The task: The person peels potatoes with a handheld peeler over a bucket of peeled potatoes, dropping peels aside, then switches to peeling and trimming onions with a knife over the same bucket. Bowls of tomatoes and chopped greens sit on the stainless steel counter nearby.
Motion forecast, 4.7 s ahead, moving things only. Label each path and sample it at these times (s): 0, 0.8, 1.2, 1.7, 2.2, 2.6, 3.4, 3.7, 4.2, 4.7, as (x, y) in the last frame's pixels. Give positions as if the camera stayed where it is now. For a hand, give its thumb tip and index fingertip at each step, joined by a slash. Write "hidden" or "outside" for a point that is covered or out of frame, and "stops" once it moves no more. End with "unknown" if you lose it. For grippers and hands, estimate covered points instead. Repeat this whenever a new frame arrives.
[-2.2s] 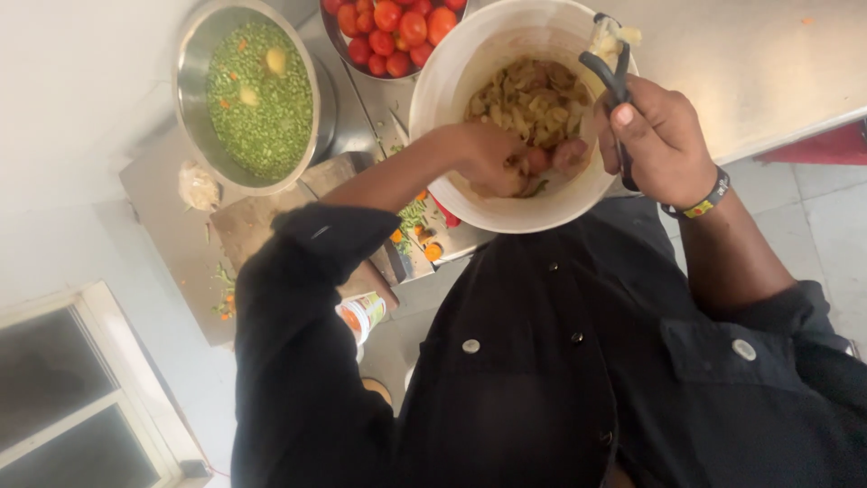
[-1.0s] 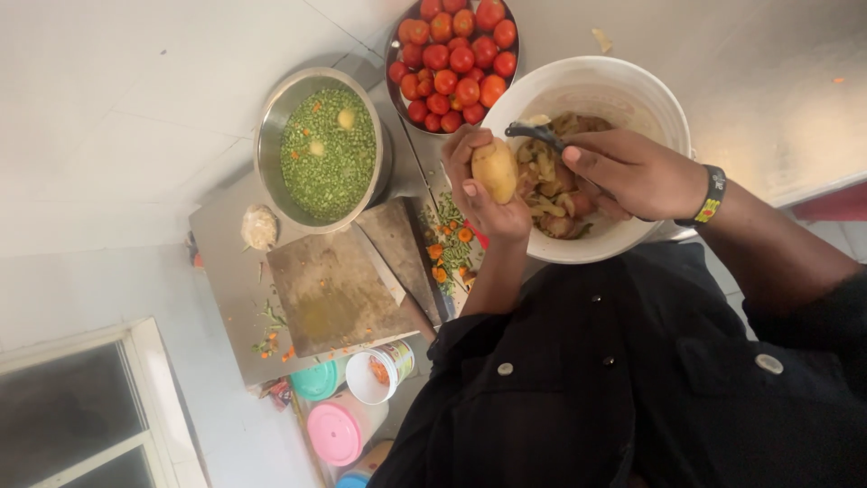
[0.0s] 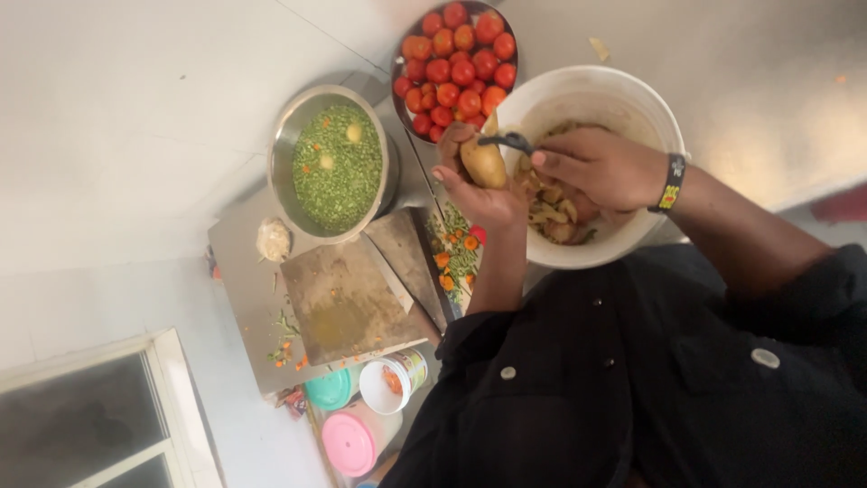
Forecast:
black handheld peeler: (528, 149) (517, 168) (544, 135) (535, 179) (519, 195) (521, 156) (570, 154) (543, 139) (543, 133) (551, 144)
large oval potato: (484, 163) (465, 158) (487, 157) (469, 154) (454, 160) (462, 154) (485, 158) (487, 155) (489, 157) (482, 157)
left hand: (432, 172)/(469, 135) (416, 184)/(455, 122) (467, 150)/(453, 123) (440, 150)/(440, 121) (400, 192)/(415, 139) (450, 185)/(431, 138) (450, 158)/(473, 116) (450, 180)/(484, 119) (447, 181)/(479, 116) (441, 169)/(480, 118)
right hand: (536, 160)/(554, 186) (522, 181)/(537, 203) (555, 146)/(569, 176) (543, 189)/(543, 202) (523, 206)/(526, 221) (521, 174)/(530, 191) (577, 162)/(592, 196) (554, 149)/(567, 177) (554, 142)/(572, 172) (562, 156)/(580, 187)

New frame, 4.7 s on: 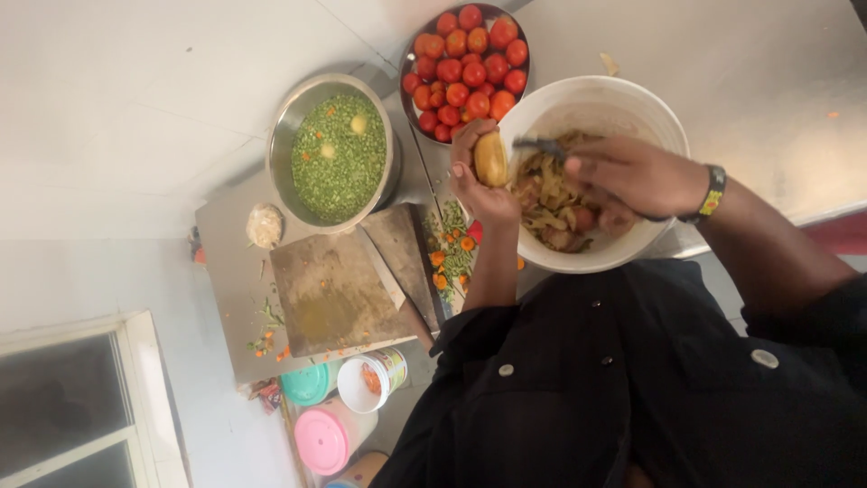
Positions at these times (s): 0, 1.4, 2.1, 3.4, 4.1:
black handheld peeler: (558, 152) (563, 152) (553, 147) (570, 151) (537, 163)
left hand: (449, 166)/(490, 120) (449, 184)/(485, 126) (487, 168)/(464, 117) (476, 145)/(478, 130) (438, 154)/(467, 145)
right hand: (569, 164)/(582, 196) (571, 167)/(574, 191) (558, 164)/(568, 182) (578, 164)/(597, 200) (552, 170)/(562, 203)

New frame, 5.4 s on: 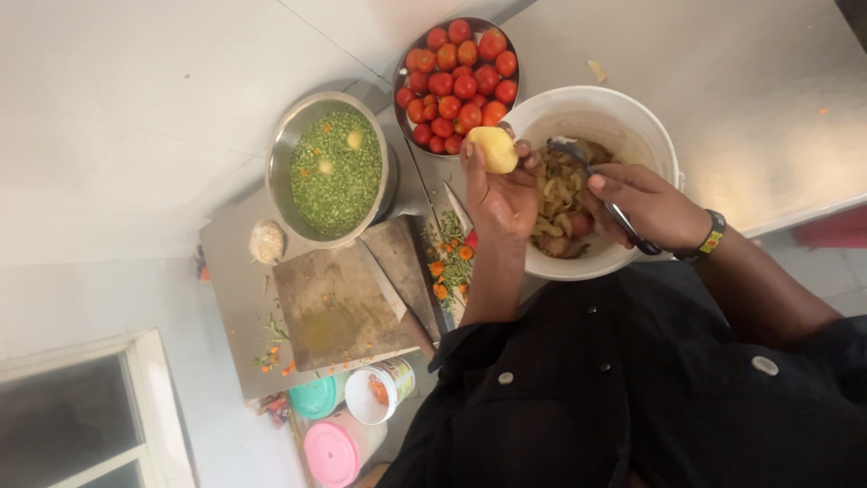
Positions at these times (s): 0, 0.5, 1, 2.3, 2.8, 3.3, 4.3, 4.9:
black handheld peeler: (591, 174) (596, 172) (567, 162) (525, 190) (519, 219) (540, 179) (518, 190) (625, 171)
large oval potato: (492, 149) (492, 159) (501, 179) (467, 186) (465, 189) (478, 178) (453, 176) (360, 188)
left hand: (469, 148)/(478, 136) (472, 168)/(473, 142) (477, 163)/(478, 154) (429, 181)/(444, 167) (425, 193)/(430, 169) (464, 189)/(440, 158) (413, 187)/(436, 163) (348, 171)/(323, 142)
right hand: (593, 177)/(600, 212) (603, 181)/(608, 214) (575, 175)/(582, 198) (530, 208)/(535, 219) (531, 232)/(551, 259) (540, 193)/(556, 222) (524, 200)/(541, 228) (623, 189)/(618, 194)

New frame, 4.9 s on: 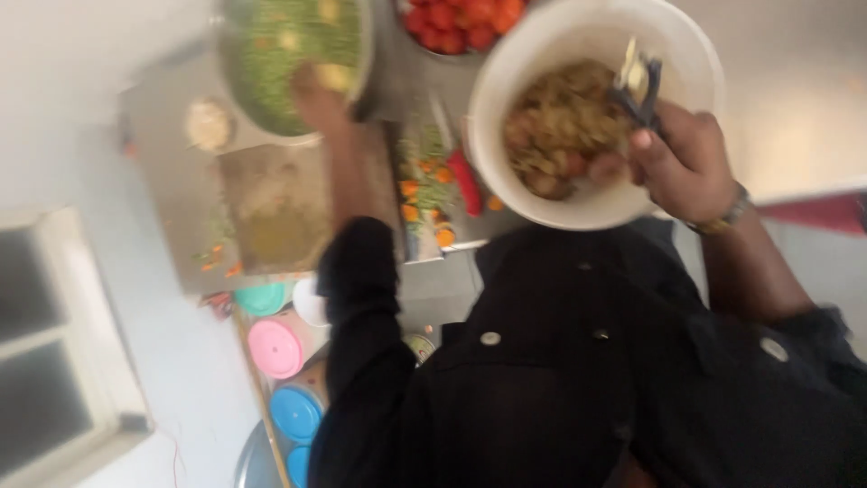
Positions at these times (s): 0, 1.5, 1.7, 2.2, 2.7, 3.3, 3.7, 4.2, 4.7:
black handheld peeler: (645, 117) (669, 79) (661, 54) (658, 49) (588, 95) (582, 89) (539, 132) (525, 130) (568, 135)
small brown potato: hidden (570, 102) (608, 97) (585, 97) (522, 101) (507, 85) (489, 85) (478, 92) (489, 85)
left hand: (319, 53)/(290, 6) (567, 92)/(572, 90) (582, 82)/(583, 89) (580, 128)/(584, 48) (487, 103)/(526, 63) (483, 87)/(503, 45) (459, 87)/(469, 52) (455, 89)/(473, 75) (450, 74)/(476, 29)
right hand: (640, 137)/(627, 141) (647, 99)/(644, 83) (609, 103)/(643, 69) (609, 93)/(620, 98) (603, 93)/(593, 135) (601, 88)/(594, 138) (554, 136)/(555, 172) (539, 137)/(534, 170) (583, 133)/(578, 178)

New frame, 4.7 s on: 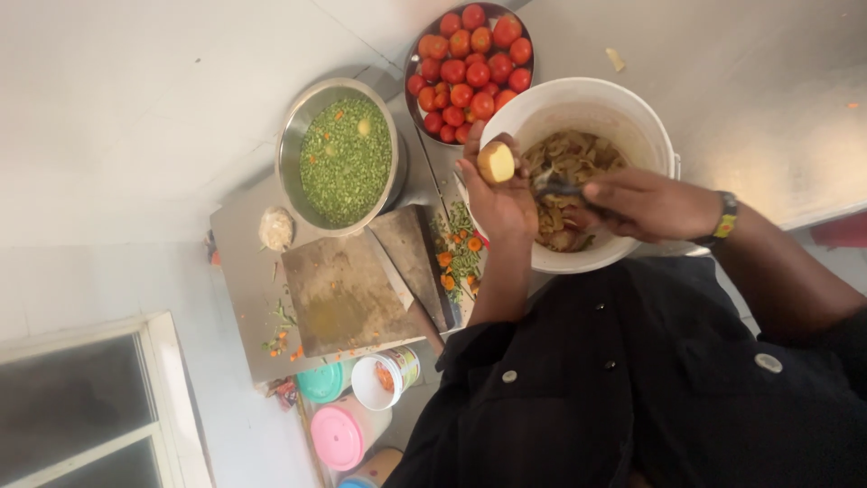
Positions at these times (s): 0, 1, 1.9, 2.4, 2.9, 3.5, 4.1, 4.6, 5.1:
black handheld peeler: (576, 191) (547, 163) (527, 178) (544, 159) (546, 168) (542, 172) (536, 172) (543, 189) (520, 186)
small brown potato: (496, 161) (497, 159) (479, 176) (486, 170) (489, 177) (483, 172) (480, 174) (486, 171) (470, 174)
left hand: (461, 158)/(478, 120) (471, 158)/(474, 137) (454, 169)/(458, 156) (454, 160)/(466, 151) (458, 168)/(474, 153) (444, 161)/(469, 149) (438, 168)/(472, 154) (450, 168)/(470, 151) (448, 172)/(460, 160)
right hand: (589, 187)/(595, 228) (563, 164)/(567, 198) (540, 184)/(549, 218) (566, 161)/(581, 191) (558, 166)/(573, 203) (559, 167)/(567, 204) (550, 171)/(566, 204) (554, 187)/(577, 220) (538, 189)/(541, 220)

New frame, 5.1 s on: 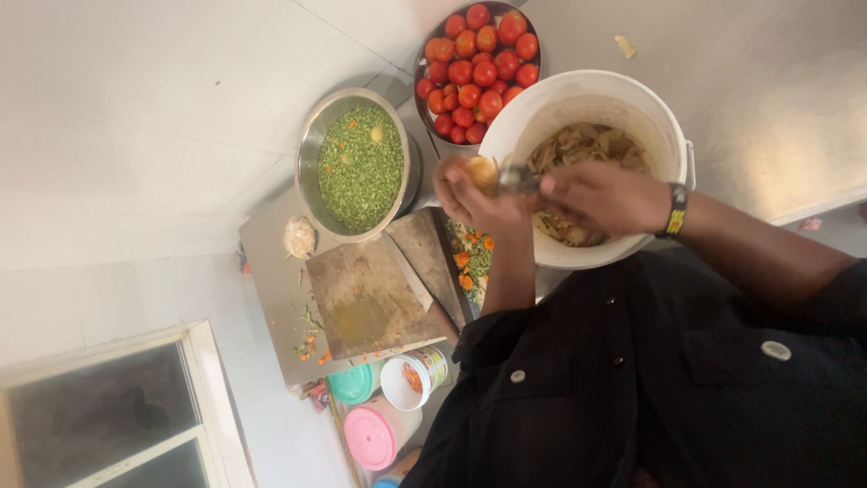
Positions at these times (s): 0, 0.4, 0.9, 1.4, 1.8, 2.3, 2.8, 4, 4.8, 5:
black handheld peeler: (532, 182) (551, 175) (528, 196) (562, 176) (545, 188) (568, 196) (536, 197) (560, 189) (574, 170) (566, 181)
small brown potato: (480, 174) (462, 171) (472, 173) (494, 167) (491, 166) (490, 171) (479, 172) (495, 180) (487, 172) (500, 183)
left hand: (457, 173)/(469, 160) (429, 176)/(452, 161) (441, 177)/(457, 165) (467, 169)/(480, 151) (475, 167)/(483, 150) (461, 179)/(476, 154) (449, 174)/(470, 158) (467, 171)/(487, 148) (459, 169)/(472, 145) (471, 171)/(492, 150)
right hand: (550, 184)/(555, 215) (567, 172)/(580, 207) (541, 195)/(555, 228) (574, 174)/(590, 213) (554, 190)/(564, 224) (580, 191)/(585, 233) (547, 192)/(562, 232) (573, 184)/(597, 222) (588, 165)/(602, 208) (577, 178)/(597, 217)

